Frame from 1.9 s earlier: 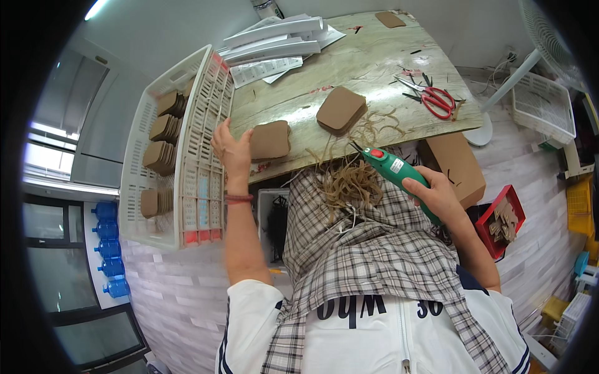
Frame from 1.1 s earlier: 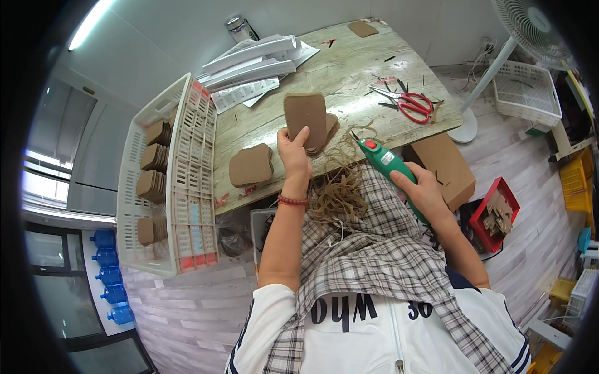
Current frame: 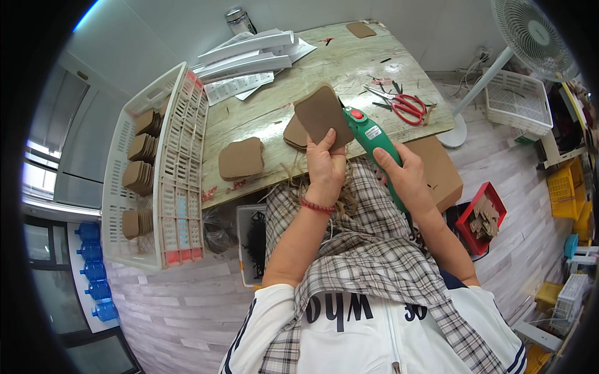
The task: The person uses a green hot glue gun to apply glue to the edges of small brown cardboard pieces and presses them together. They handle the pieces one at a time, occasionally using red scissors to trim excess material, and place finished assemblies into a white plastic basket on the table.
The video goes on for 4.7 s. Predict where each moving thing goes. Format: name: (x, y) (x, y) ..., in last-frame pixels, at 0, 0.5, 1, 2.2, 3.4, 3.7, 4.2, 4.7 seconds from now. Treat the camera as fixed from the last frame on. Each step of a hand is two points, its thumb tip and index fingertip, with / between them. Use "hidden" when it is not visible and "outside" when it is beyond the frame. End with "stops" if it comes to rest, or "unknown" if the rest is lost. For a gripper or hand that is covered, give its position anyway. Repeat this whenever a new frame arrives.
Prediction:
green electric cutter: (374, 139) (375, 150) (368, 143) (386, 166) (375, 185) (373, 185) (348, 171) (381, 166)
brown rounded piece: (324, 118) (302, 114) (314, 116) (327, 156) (310, 181) (320, 188) (309, 190) (236, 152)
left hand: (332, 130)/(318, 116) (311, 126)/(298, 115) (324, 126)/(310, 114) (320, 167)/(322, 146) (304, 168)/(303, 161) (317, 177)/(317, 169) (297, 173)/(299, 162) (293, 129)/(280, 116)
right hand: (377, 151)/(377, 153) (378, 161)/(379, 160) (371, 156)/(374, 152) (393, 178)/(395, 173) (383, 193)/(382, 194) (380, 193)/(378, 193) (357, 180)/(356, 183) (387, 175)/(386, 179)

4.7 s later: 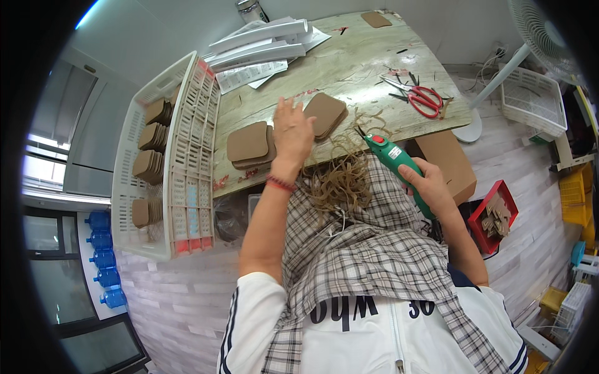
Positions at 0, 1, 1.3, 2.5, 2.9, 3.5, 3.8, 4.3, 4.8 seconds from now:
green electric cutter: (395, 159) (390, 149) (390, 148) (403, 162) (397, 161) (396, 175) (394, 180) (383, 172) (389, 160)
brown rounded piece: (324, 114) (317, 101) (325, 103) (342, 148) (349, 162) (325, 170) (333, 177) (348, 187) (317, 129)
left hand: (305, 119)/(292, 105) (319, 109)/(309, 100) (327, 111)/(318, 103) (334, 159)/(334, 137) (338, 170)/(338, 150) (315, 159)/(313, 151) (328, 168)/(327, 158) (344, 173)/(346, 162) (322, 136)/(313, 127)
right hand: (401, 169)/(400, 172) (393, 160)/(393, 158) (392, 160)/(391, 158) (409, 174)/(410, 168) (402, 173)/(402, 170) (403, 184)/(401, 186) (401, 190)/(401, 189) (392, 179)/(392, 179) (393, 170)/(394, 170)

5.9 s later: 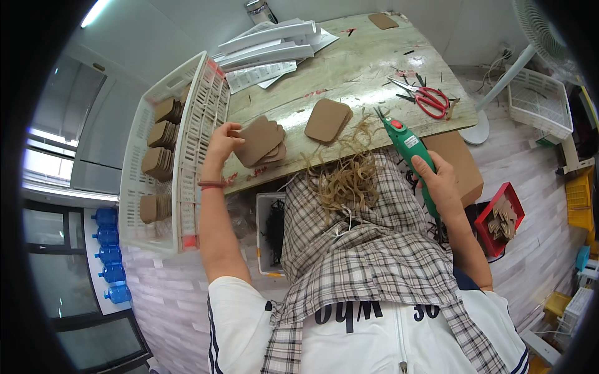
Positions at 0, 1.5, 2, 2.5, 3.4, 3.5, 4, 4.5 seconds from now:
green electric cutter: (412, 150) (400, 151) (403, 144) (409, 149) (405, 171) (404, 172) (400, 182) (393, 185)
brown rounded piece: (327, 120) (340, 107) (356, 125) (354, 140) (346, 173) (343, 174) (330, 174) (341, 185)
left hand: (240, 135)/(237, 123) (344, 115)/(332, 105) (363, 134)/(352, 120) (356, 150)/(352, 134) (336, 176)/(339, 162) (332, 176)/(334, 162) (322, 164)/(321, 158) (339, 175)/(339, 168)
right hand: (416, 158)/(415, 160) (403, 161)/(402, 161) (405, 153)/(405, 154) (414, 159)/(413, 162) (411, 180)/(411, 183) (411, 181)/(411, 185) (406, 190)/(405, 191) (399, 194)/(399, 193)

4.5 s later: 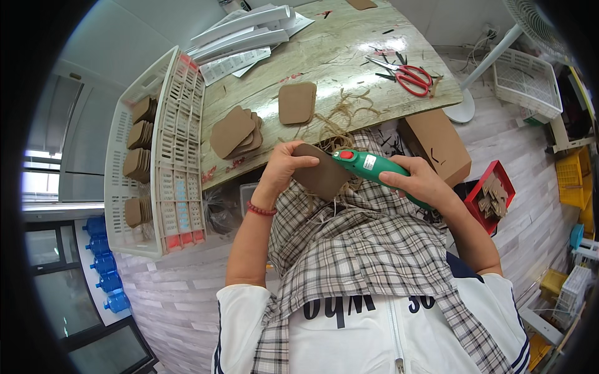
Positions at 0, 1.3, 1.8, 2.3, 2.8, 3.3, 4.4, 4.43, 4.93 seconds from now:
green electric cutter: (374, 167) (385, 142) (379, 136) (377, 133) (383, 125) (392, 128) (389, 148) (389, 149) (390, 164)
brown rounded piece: (319, 171) (228, 126) stops
brown rounded piece: (297, 103) (304, 102) (298, 92) (308, 94) (332, 108) (333, 123) (314, 148) (314, 148) (319, 159)
left hand: (317, 161)/(316, 154) (309, 113)/(284, 107) (307, 102)/(297, 95) (317, 102)/(306, 94) (341, 120)/(332, 108) (337, 135)/(332, 119) (304, 144)/(301, 139) (303, 143)/(300, 138) (314, 149)/(314, 142)
right hand: (381, 176)/(381, 175) (390, 152)/(391, 156) (383, 148)/(384, 146) (380, 145)/(380, 144) (385, 136)/(386, 136) (397, 139)/(396, 141) (397, 156)/(397, 164) (397, 156)/(397, 164) (398, 174)/(398, 170)

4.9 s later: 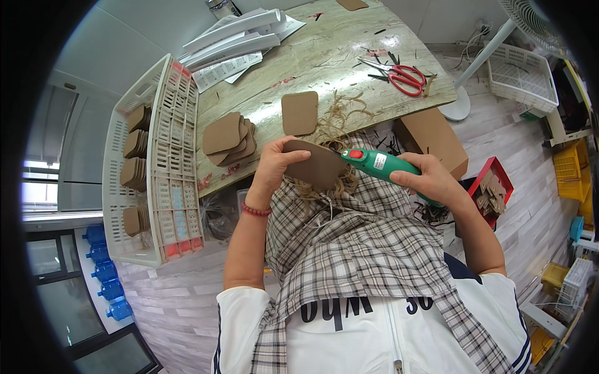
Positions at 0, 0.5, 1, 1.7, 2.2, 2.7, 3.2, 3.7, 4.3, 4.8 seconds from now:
green electric cutter: (385, 166) (371, 163) (374, 147) (379, 145) (371, 138) (372, 136) (379, 129) (391, 144) (382, 150) (386, 158)
brown rounded piece: (314, 164) (326, 174) (222, 133) stops
brown rounded piece: (299, 113) (299, 113) (299, 113) (304, 110) (291, 98) (307, 102) (331, 118) (323, 131) (334, 154) (308, 154)
left hand: (307, 154)/(308, 147) (322, 165)/(324, 156) (206, 121)/(191, 109) (304, 117)/(288, 113) (298, 106)/(288, 97) (316, 113)/(306, 102) (339, 130)/(331, 118) (317, 142)/(317, 125) (324, 163)/(331, 146) (299, 145)/(294, 137)
right hand: (393, 177)/(393, 172) (379, 174)/(378, 167) (381, 157)/(381, 160) (381, 154)/(383, 156) (374, 148)/(375, 148) (376, 147)/(376, 148) (381, 140)/(382, 140) (398, 156)/(397, 154) (389, 163)/(390, 162) (393, 167)/(393, 170)

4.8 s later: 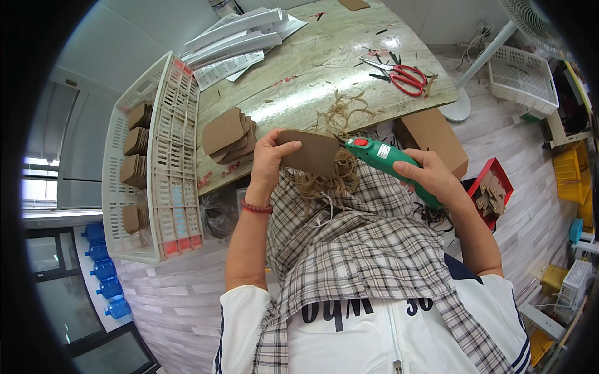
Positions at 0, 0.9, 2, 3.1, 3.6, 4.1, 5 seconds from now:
green electric cutter: (387, 157) (370, 155) (378, 147) (363, 142) (332, 109) (303, 102) (304, 101)
brown rounded piece: (309, 152) (333, 173) (276, 143) (232, 151) hidden hidden hidden
stack of brown rounded pieces: (231, 137) (231, 137) (231, 137) (240, 146) (256, 120) (265, 123) (266, 116)
left hand: (299, 143)/(295, 136) (332, 163)/(334, 153) (261, 148)/(253, 133) (237, 158)/(236, 142) (257, 134)/(233, 105) (269, 135)/(240, 104) (273, 137)/(242, 103)
right hand: (394, 166)/(393, 169) (377, 165)/(378, 167) (384, 160)/(386, 156) (367, 153)/(370, 150) (334, 117)/(344, 121) (301, 112)/(317, 113) (303, 110)/(318, 109)

